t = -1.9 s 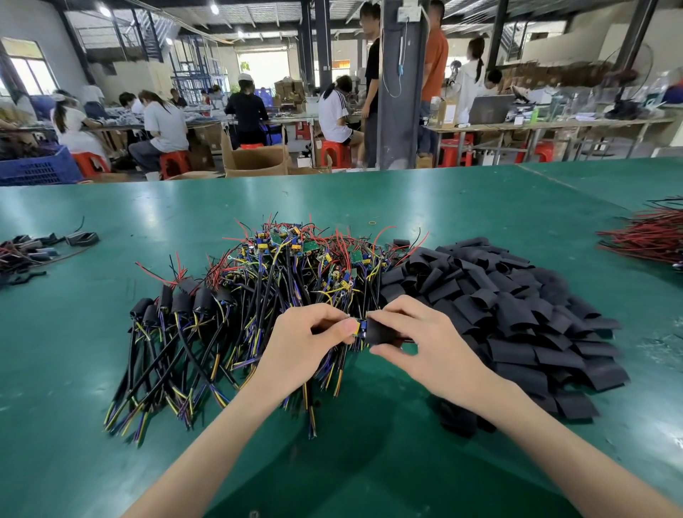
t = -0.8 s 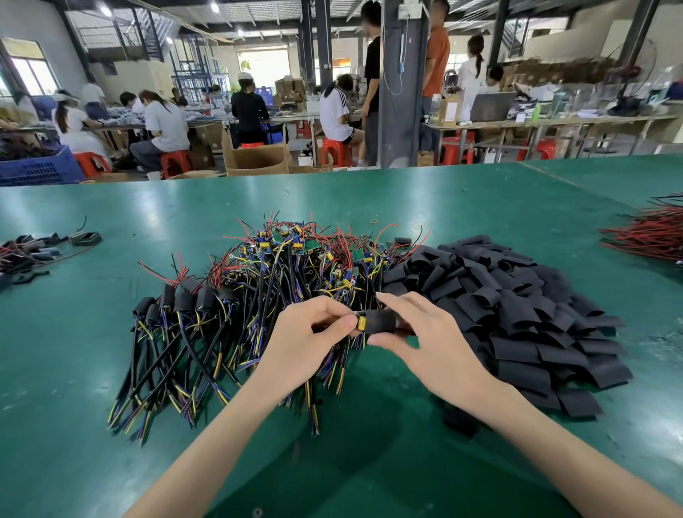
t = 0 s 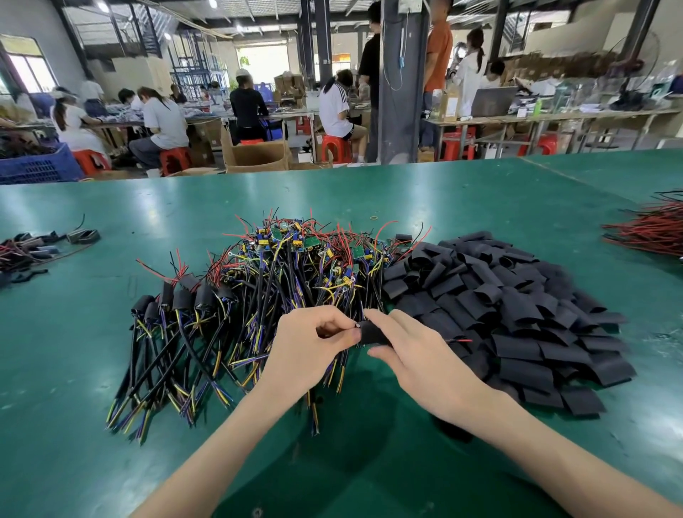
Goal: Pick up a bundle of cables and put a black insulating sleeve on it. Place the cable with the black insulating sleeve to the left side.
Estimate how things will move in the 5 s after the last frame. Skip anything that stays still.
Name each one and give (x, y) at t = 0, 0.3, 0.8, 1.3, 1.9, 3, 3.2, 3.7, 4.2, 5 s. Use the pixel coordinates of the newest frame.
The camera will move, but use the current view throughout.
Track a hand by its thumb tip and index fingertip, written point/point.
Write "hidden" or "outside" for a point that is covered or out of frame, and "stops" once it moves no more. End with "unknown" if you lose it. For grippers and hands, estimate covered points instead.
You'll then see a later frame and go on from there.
cable bundle with small circuit board: (344, 330) (346, 326) (343, 331) (180, 318) hidden hidden hidden hidden hidden hidden
black insulating sleeve: (372, 332) (376, 325) (371, 332) (174, 276) hidden hidden hidden hidden hidden hidden
cable bundle with small circuit board: hidden hidden hidden hidden hidden hidden hidden (284, 247) (282, 246) (239, 219)
black insulating sleeve: hidden hidden hidden hidden hidden hidden hidden hidden (513, 274) (439, 289)
left hand: (358, 332)/(359, 335) (352, 327)/(354, 325) (351, 330)/(358, 328) (171, 281)/(168, 269) (267, 229)/(265, 230) (271, 232)/(264, 232) (292, 220)/(268, 234) (274, 229)/(270, 215) (291, 236)/(277, 237) (260, 181)/(289, 155)
right hand: (366, 345)/(359, 307) (387, 332)/(385, 318) (409, 352)/(389, 347) (405, 324)/(408, 284) (403, 327)/(397, 301) (402, 325)/(393, 308) (398, 328)/(390, 307) (472, 311)/(483, 282) (506, 296)/(508, 278) (449, 306)/(423, 275)

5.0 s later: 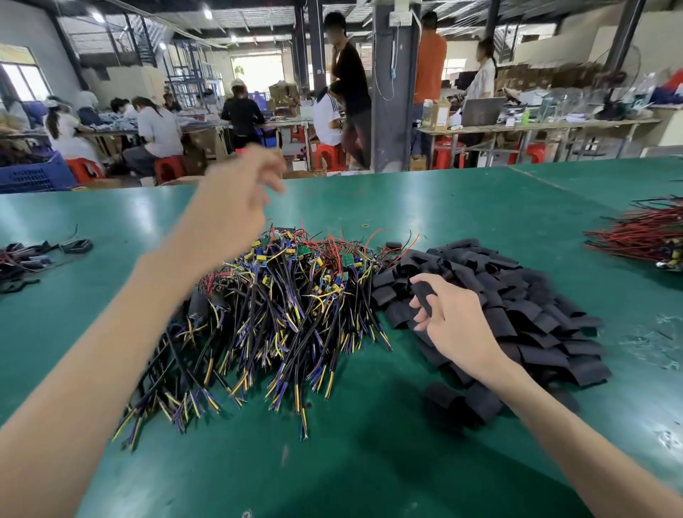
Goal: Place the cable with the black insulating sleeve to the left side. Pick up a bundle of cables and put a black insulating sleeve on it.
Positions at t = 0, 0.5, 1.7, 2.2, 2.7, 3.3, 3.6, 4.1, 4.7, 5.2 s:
cable bundle with small circuit board: (229, 230) (260, 316) (303, 343) (323, 340) (327, 345) (323, 344) (319, 341) (156, 344) hidden hidden
black insulating sleeve: (424, 296) (405, 305) (362, 340) (370, 336) (370, 342) (364, 339) (357, 336) (146, 307) hidden hidden
pile of sleeved cables: (181, 356) (181, 356) (181, 356) (181, 356) (181, 356) (181, 356) (181, 356) (172, 358) (139, 357) (132, 346)
left hand: (249, 193)/(277, 168) (300, 305)/(302, 307) (321, 350)/(345, 300) (339, 350)/(330, 330) (340, 357)/(331, 341) (336, 340)/(334, 344) (334, 336)/(328, 342) (164, 319)/(159, 321) (192, 328)/(201, 303) (227, 276)/(217, 282)
right hand: (434, 312)/(409, 283) (394, 315)/(393, 288) (351, 354)/(345, 316) (356, 351)/(358, 316) (352, 359)/(353, 325) (353, 354)/(354, 323) (347, 356)/(349, 305) (378, 335)/(382, 295) (383, 333)/(383, 300) (383, 335)/(380, 306)

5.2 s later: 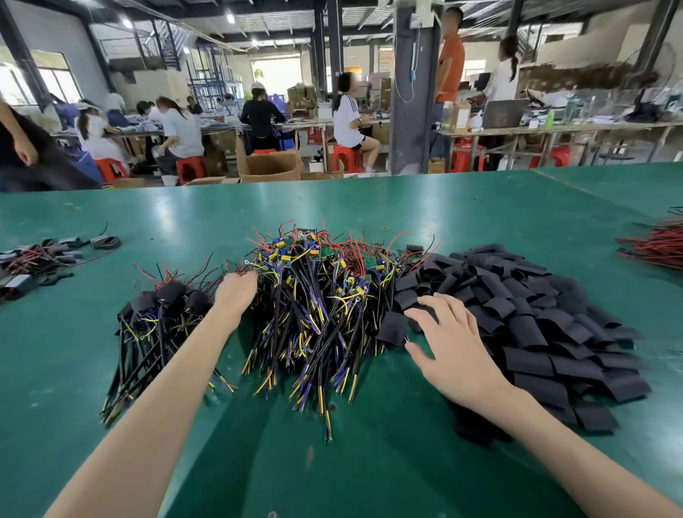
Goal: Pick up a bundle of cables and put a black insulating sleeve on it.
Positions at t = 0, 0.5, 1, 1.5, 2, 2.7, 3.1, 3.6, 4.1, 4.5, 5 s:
cable bundle with small circuit board: hidden hidden hidden (312, 268) (303, 218) (301, 284) (310, 308) (311, 311) (310, 312) (311, 310) (317, 319)
black insulating sleeve: (393, 329) (393, 331) (412, 332) (424, 321) (430, 311) (424, 311) (424, 312) (428, 308) stops
left hand: (251, 275)/(240, 281) (259, 275)/(252, 285) (278, 277)/(271, 287) (304, 260)/(299, 263) (304, 218)/(319, 194) (325, 279)/(325, 272) (333, 306)/(335, 302) (330, 314)/(333, 307) (329, 313)/(331, 310) (328, 311)/(328, 305) (342, 318)/(341, 319)
right hand: (406, 339)/(404, 309) (389, 348)/(379, 310) (401, 345)/(400, 315) (412, 333)/(418, 303) (416, 323)/(424, 298) (407, 321)/(415, 294) (410, 323)/(416, 300) (413, 319)/(419, 297) (417, 321)/(424, 294) (418, 329)/(420, 299) (417, 323)/(423, 294)

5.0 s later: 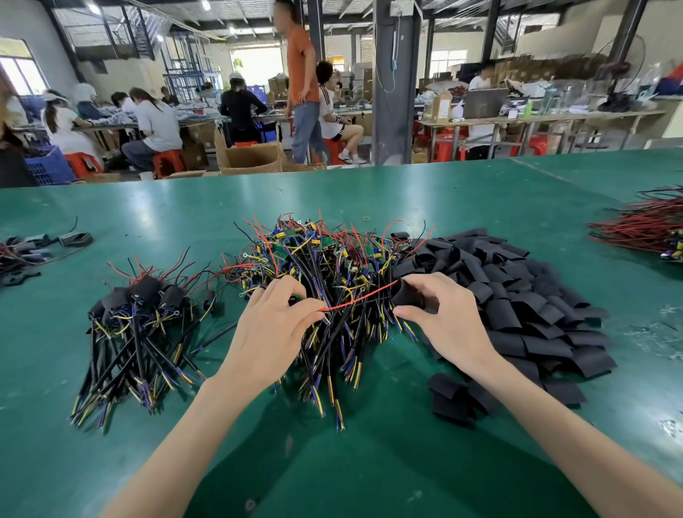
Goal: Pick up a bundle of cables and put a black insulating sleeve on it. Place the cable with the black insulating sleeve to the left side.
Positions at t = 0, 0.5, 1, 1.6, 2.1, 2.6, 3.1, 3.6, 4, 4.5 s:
cable bundle with small circuit board: (293, 310) (311, 310) (336, 321) (333, 324) (336, 323) (328, 328) (138, 328) hidden hidden hidden
black insulating sleeve: (408, 296) (386, 307) (374, 313) (371, 322) (373, 322) (365, 324) (155, 289) hidden hidden hidden
cable bundle with small circuit board: hidden hidden hidden hidden hidden hidden hidden (278, 290) (252, 230) (281, 295)
black insulating sleeve: hidden hidden hidden hidden hidden hidden hidden (435, 302) (445, 298) (431, 333)
left hand: (318, 308)/(319, 309) (295, 341)/(336, 273) (349, 322)/(351, 308) (348, 323)/(338, 319) (344, 322)/(344, 323) (345, 324)/(341, 328) (148, 301)/(148, 309) (292, 280)/(272, 297) (251, 211)/(260, 202) (317, 291)/(297, 298)
right hand: (395, 310)/(399, 282) (386, 326)/(382, 291) (373, 330)/(365, 297) (366, 336)/(357, 305) (366, 336)/(359, 303) (361, 338)/(353, 299) (425, 306)/(445, 267) (432, 304)/(432, 295) (445, 294)/(441, 289) (417, 344)/(440, 323)

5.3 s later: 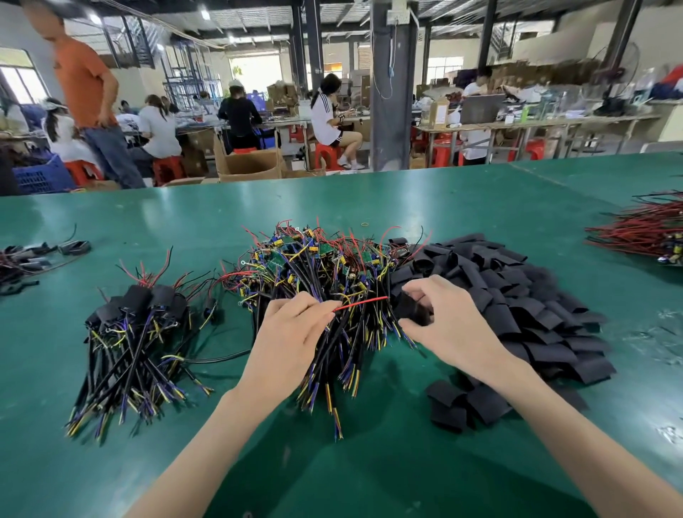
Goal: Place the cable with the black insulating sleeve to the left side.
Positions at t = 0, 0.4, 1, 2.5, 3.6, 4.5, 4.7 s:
cable bundle with small circuit board: (299, 320) (297, 321) (311, 331) (333, 331) (330, 328) (328, 333) (329, 337)
black insulating sleeve: (410, 309) (401, 309) (384, 326) (382, 327) (370, 323) (363, 331) (362, 336)
left hand: (326, 313)/(335, 303) (326, 314)/(334, 311) (347, 324)/(349, 318) (346, 336)/(350, 316) (340, 329)/(337, 322) (344, 335)/(334, 317) (341, 336)/(337, 319)
right hand: (401, 319)/(401, 292) (390, 323)/(386, 294) (382, 341)/(370, 313) (367, 341)/(360, 311) (370, 343)/(359, 309) (361, 347)/(353, 316) (359, 351)/(352, 321)

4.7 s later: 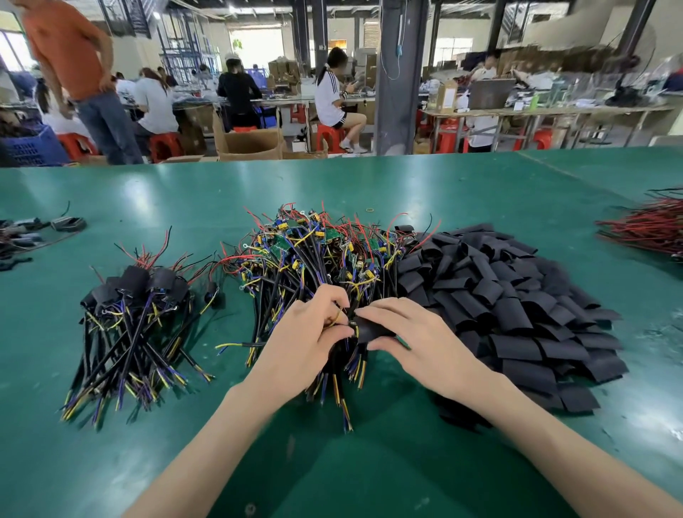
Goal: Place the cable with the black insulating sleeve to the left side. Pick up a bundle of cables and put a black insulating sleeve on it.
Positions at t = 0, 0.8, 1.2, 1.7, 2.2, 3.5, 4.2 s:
cable bundle with small circuit board: (336, 327) (141, 303) hidden hidden hidden hidden hidden
black insulating sleeve: (371, 328) (145, 255) (150, 281) stops
cable bundle with small circuit board: hidden hidden hidden (311, 241) (285, 276) (268, 304) (275, 298)
black insulating sleeve: hidden hidden hidden (431, 313) (435, 310) (412, 302) (412, 299)
left hand: (349, 326)/(346, 309) (145, 285)/(121, 260) (213, 259)/(198, 246) (309, 224)/(302, 234) (247, 276)/(265, 282) (296, 300)/(301, 283) (298, 300)/(304, 282)
right hand: (367, 342)/(360, 311) (427, 304)/(440, 266) (422, 307)/(422, 289) (416, 321)/(421, 297) (423, 319)/(423, 308) (403, 311)/(404, 274) (408, 310)/(409, 274)

